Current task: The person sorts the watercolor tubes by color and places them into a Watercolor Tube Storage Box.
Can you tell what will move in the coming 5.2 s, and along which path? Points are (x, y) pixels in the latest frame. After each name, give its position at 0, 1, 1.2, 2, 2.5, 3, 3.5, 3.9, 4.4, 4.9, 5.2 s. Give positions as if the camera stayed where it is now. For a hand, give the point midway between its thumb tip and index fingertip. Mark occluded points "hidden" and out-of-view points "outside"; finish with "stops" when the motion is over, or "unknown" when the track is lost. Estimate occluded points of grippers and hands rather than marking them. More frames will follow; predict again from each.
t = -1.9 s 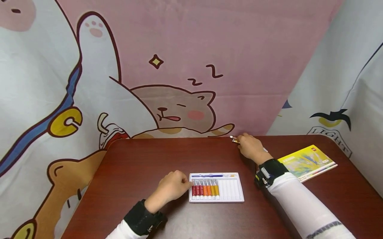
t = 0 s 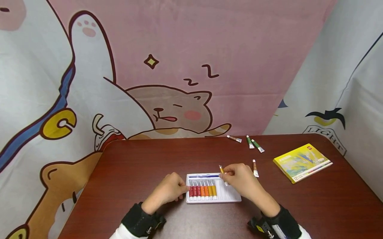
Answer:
ochre yellow paint tube: (223, 175) (217, 186) stops
right hand: (221, 176) (216, 193) (215, 191) (220, 197) (220, 196) (220, 197) (230, 175) (253, 167) (254, 171) (255, 171) (253, 168)

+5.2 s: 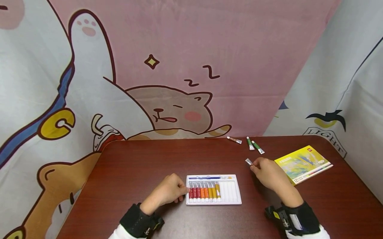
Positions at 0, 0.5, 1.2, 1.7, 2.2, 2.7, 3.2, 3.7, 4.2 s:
brown paint tube: (252, 165) (240, 169) (223, 186) (222, 190) stops
right hand: (253, 169) (240, 172) (222, 190) (219, 195) (222, 197) stops

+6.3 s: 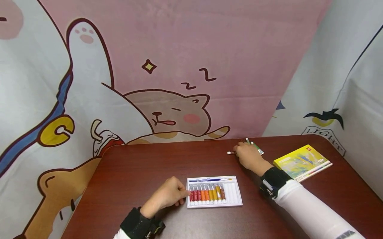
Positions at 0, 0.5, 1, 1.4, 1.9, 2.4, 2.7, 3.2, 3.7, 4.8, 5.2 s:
brown paint tube: (234, 153) (242, 163) (242, 164) (242, 166) (236, 173) (229, 188) (227, 191) stops
right hand: (237, 154) (244, 160) (242, 167) (244, 171) (238, 178) (230, 195) (227, 198) (225, 197) (228, 199) (228, 199) (236, 175)

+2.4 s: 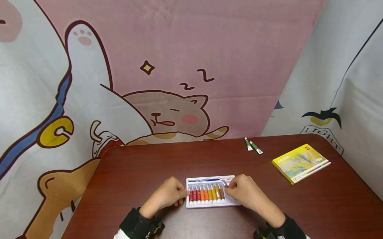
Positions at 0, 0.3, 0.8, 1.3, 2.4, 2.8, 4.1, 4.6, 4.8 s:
dark green paint tube: (256, 147) (256, 147) (256, 147) (256, 147) (256, 147) (256, 147) (254, 156) (254, 162) (253, 162)
right hand: (229, 194) (226, 198) (224, 197) (227, 199) (227, 199) (235, 174) (260, 159) (260, 159) (255, 163)

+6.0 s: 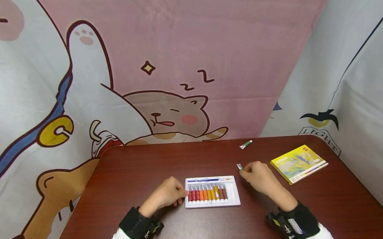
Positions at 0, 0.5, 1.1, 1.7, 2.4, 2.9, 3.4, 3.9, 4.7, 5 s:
dark green paint tube: (242, 171) (232, 183) (228, 190) stops
right hand: (245, 177) (233, 188) (226, 197) (230, 198) (231, 199) (230, 199) (230, 198) (237, 170) (246, 147) (249, 151)

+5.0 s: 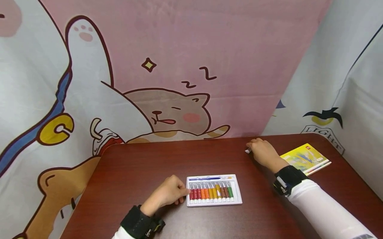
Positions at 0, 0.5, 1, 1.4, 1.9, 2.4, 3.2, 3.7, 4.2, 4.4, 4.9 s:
green paint tube: (250, 150) (251, 160) (255, 170) (255, 175) (246, 177) (237, 188) (234, 189) stops
right hand: (251, 149) (253, 162) (257, 173) (257, 180) (248, 181) (238, 190) (235, 194) (236, 195) (237, 199) stops

